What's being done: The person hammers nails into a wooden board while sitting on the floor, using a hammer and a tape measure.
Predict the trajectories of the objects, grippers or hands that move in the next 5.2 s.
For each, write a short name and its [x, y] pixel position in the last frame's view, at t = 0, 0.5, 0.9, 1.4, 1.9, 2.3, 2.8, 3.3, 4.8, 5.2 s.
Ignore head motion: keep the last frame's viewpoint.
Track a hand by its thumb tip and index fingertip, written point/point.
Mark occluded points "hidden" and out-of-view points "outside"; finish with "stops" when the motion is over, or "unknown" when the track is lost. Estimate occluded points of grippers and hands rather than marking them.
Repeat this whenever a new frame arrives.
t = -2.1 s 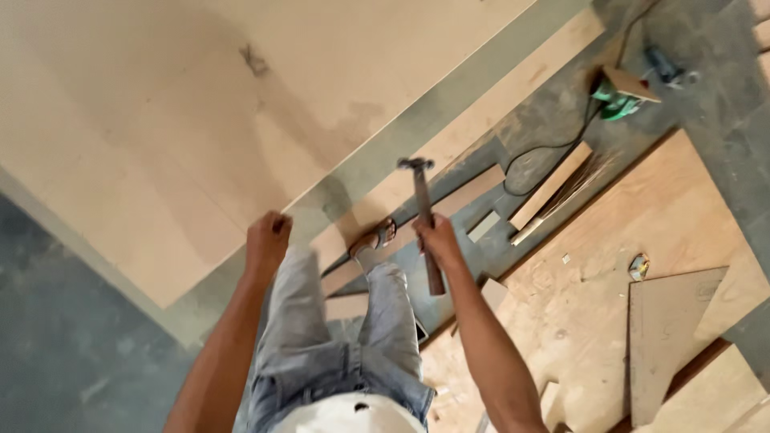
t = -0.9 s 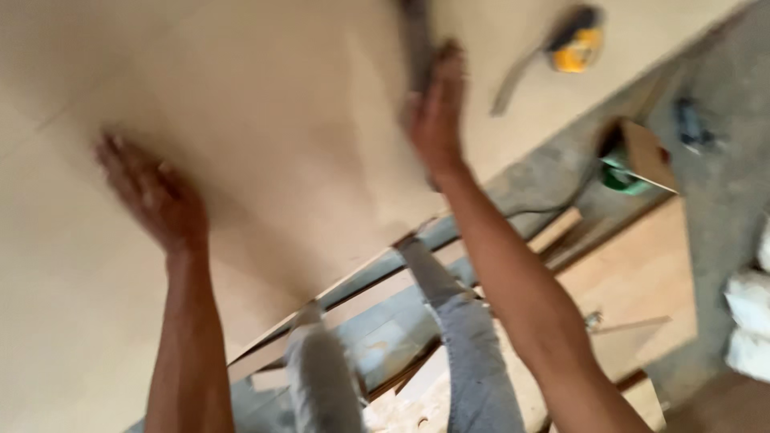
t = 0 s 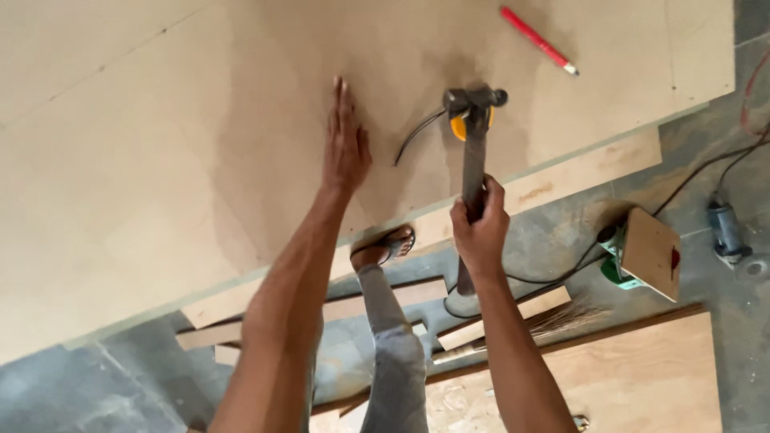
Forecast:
ball-peen hammer with wooden handle: [474, 171] [416, 172] [398, 169] [397, 128] [393, 111] [392, 111] [369, 126] [348, 117] [346, 134] [347, 130]
steel nail: hidden hidden [343, 167] [300, 92] [303, 84] [304, 84] [304, 83] [307, 90] stops
left hand: [355, 123]/[344, 84] [334, 150]/[346, 141] [345, 163]/[348, 158] [303, 96]/[301, 90] [304, 84]/[300, 82] [305, 85]/[301, 82] [306, 84]/[302, 81] [311, 91]/[304, 85] [313, 99]/[307, 93] [312, 98]/[307, 91]
right hand: [458, 199]/[480, 176] [404, 194]/[419, 176] [388, 185]/[398, 169] [382, 139]/[395, 127] [382, 137]/[388, 122] [378, 138]/[388, 123] [368, 162]/[379, 135] [358, 157]/[368, 135] [358, 168]/[368, 152] [360, 166]/[370, 150]

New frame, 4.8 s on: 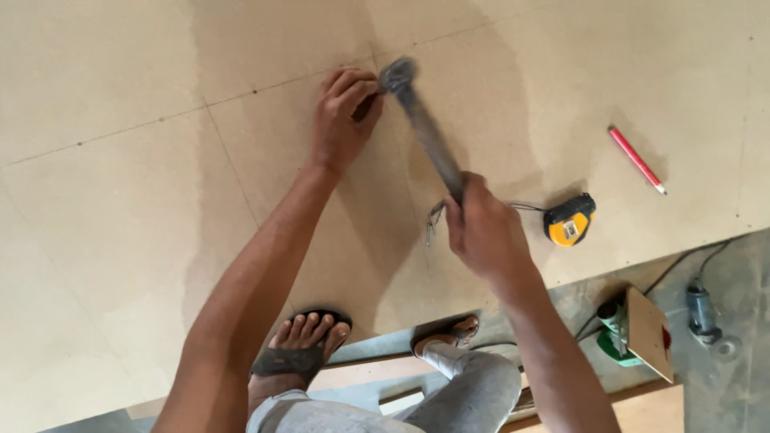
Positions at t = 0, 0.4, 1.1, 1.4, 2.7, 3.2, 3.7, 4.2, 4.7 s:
ball-peen hammer with wooden handle: [438, 153] [436, 148] [485, 117] [465, 120] [439, 135] [460, 139] [437, 132] [460, 130] [487, 132]
steel nail: [379, 91] [378, 86] [400, 61] [400, 61] hidden hidden hidden hidden hidden
left hand: [379, 98]/[376, 89] [378, 95]/[377, 86] [364, 126]/[370, 99] [364, 127]/[370, 100] [361, 136]/[367, 105] [361, 138]/[366, 107] [360, 141]/[364, 111] [360, 138]/[364, 108] [332, 169]/[328, 126]
right hand: [447, 196]/[462, 179] [447, 193]/[462, 176] [477, 168]/[498, 147] [465, 173]/[483, 154] [444, 171]/[463, 158] [451, 177]/[468, 164] [441, 167]/[457, 152] [455, 173]/[471, 158] [471, 149]/[474, 161]

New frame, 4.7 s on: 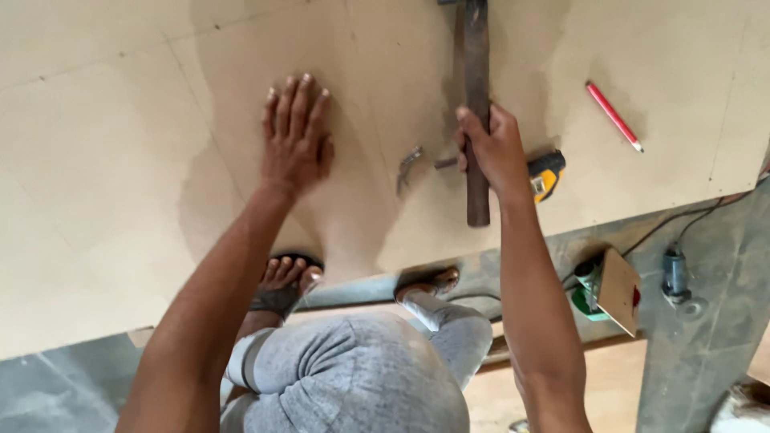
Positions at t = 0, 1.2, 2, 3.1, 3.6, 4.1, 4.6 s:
ball-peen hammer with wooden handle: [476, 94] [486, 72] [472, 143] [466, 220] [454, 240] [470, 249] [449, 231]
steel nail: hidden [388, 131] [371, 187] [371, 196] [371, 205] [372, 210] [366, 211]
left hand: [326, 131]/[322, 86] [389, 113]/[384, 109] [372, 164]/[370, 157] [372, 174]/[370, 167] [373, 179]/[371, 173] [374, 183]/[372, 179] [370, 183]/[372, 180]
right hand: [460, 111]/[464, 124] [491, 12]/[480, 53] [452, 140]/[460, 143] [466, 252]/[478, 246] [468, 269]/[488, 266] [473, 285]/[491, 269] [460, 258]/[481, 255]

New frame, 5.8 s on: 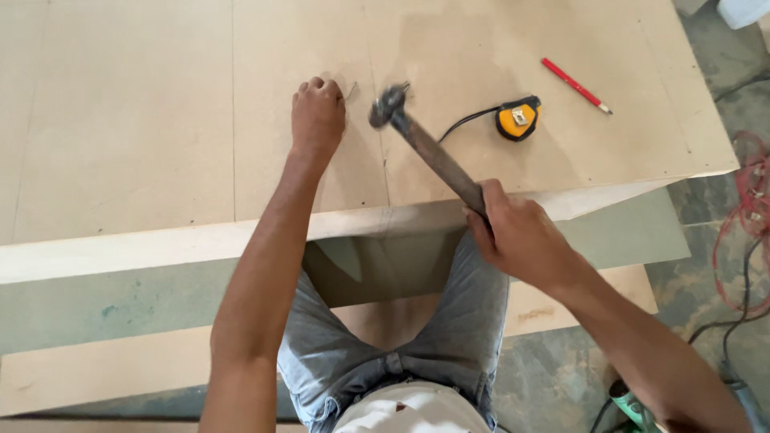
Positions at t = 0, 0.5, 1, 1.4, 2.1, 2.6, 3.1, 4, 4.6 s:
ball-peen hammer with wooden handle: [445, 168] [455, 181] [429, 198] [443, 191] [455, 186] [429, 196] [438, 194] [436, 94] [437, 92]
steel nail: [351, 90] [329, 111] [307, 154] [310, 155] [316, 168] [308, 168] [308, 167] [345, 39] [345, 45]
left hand: [339, 104]/[336, 96] [337, 111]/[334, 106] [330, 153]/[332, 145] [330, 159]/[325, 159] [333, 163]/[332, 155] [333, 164]/[332, 158] [334, 167]/[334, 161] [363, 81]/[360, 77] [366, 108]/[364, 102]
right hand: [471, 215]/[487, 203] [462, 225]/[480, 211] [448, 233]/[462, 218] [456, 239]/[472, 218] [457, 235]/[473, 225] [441, 234]/[453, 221] [449, 240]/[461, 221] [424, 106]/[428, 117] [427, 113]/[429, 121]

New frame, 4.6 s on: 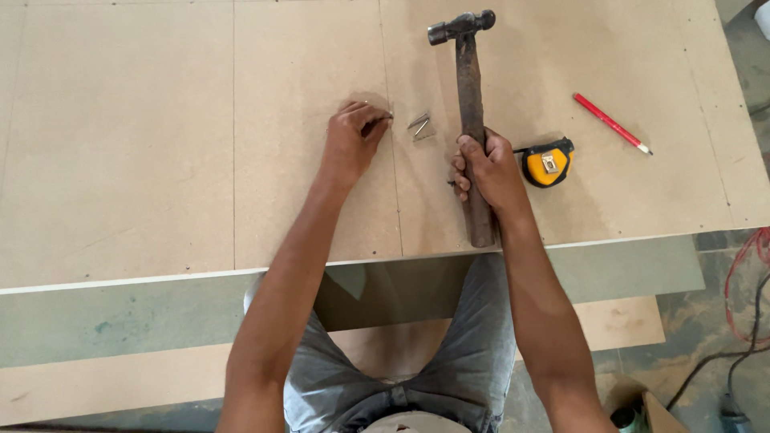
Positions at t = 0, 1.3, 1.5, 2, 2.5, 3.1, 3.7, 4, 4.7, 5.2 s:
ball-peen hammer with wooden handle: [472, 114] [464, 123] [463, 123] [463, 125] [468, 124] [479, 105] [467, 125] [465, 125] [463, 132] [462, 117]
steel nail: [389, 115] [384, 72] [386, 70] [385, 71] [388, 71] [388, 72] [384, 79] stops
left hand: [388, 122]/[387, 115] [382, 86]/[381, 81] [382, 86]/[381, 80] [383, 86]/[381, 82] [384, 89]/[383, 83] [384, 90]/[384, 84] [384, 93]/[384, 87] [380, 94]/[381, 88] [382, 94]/[381, 86] [340, 100]/[347, 90]
right hand: [458, 137]/[459, 145] [455, 149]/[456, 157] [455, 150]/[455, 157] [454, 151]/[455, 159] [461, 152]/[465, 160] [475, 133]/[498, 131] [465, 146]/[489, 140] [468, 142]/[491, 140] [465, 156]/[486, 150] [463, 141]/[485, 134]

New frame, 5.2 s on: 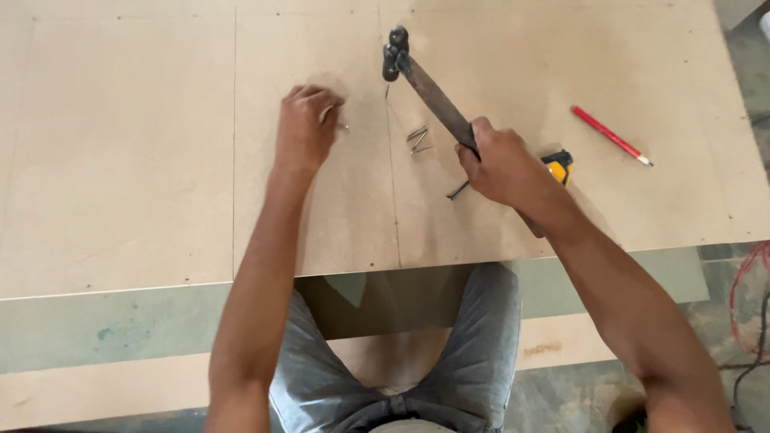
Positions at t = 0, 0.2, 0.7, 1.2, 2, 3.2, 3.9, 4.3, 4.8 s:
ball-peen hammer with wooden handle: [455, 123] [456, 93] [441, 119] [467, 90] [442, 110] [439, 118] [439, 115] [456, 118] [467, 123]
steel nail: [343, 126] [332, 127] [328, 113] [340, 127] [334, 115] [335, 111] [332, 118] [344, 112] [407, 117]
left hand: [334, 106]/[340, 95] [316, 131]/[322, 120] [318, 116]/[320, 97] [346, 129]/[341, 122] [339, 116]/[341, 107] [341, 119]/[340, 115] [339, 120]/[336, 118] [342, 118]/[338, 114] [407, 124]/[409, 122]
right hand: [456, 146]/[478, 140] [458, 128]/[478, 123] [445, 141]/[461, 132] [458, 119]/[478, 112] [449, 132]/[465, 122] [446, 142]/[463, 131] [448, 140]/[465, 132] [451, 136]/[471, 130] [455, 120]/[454, 131]

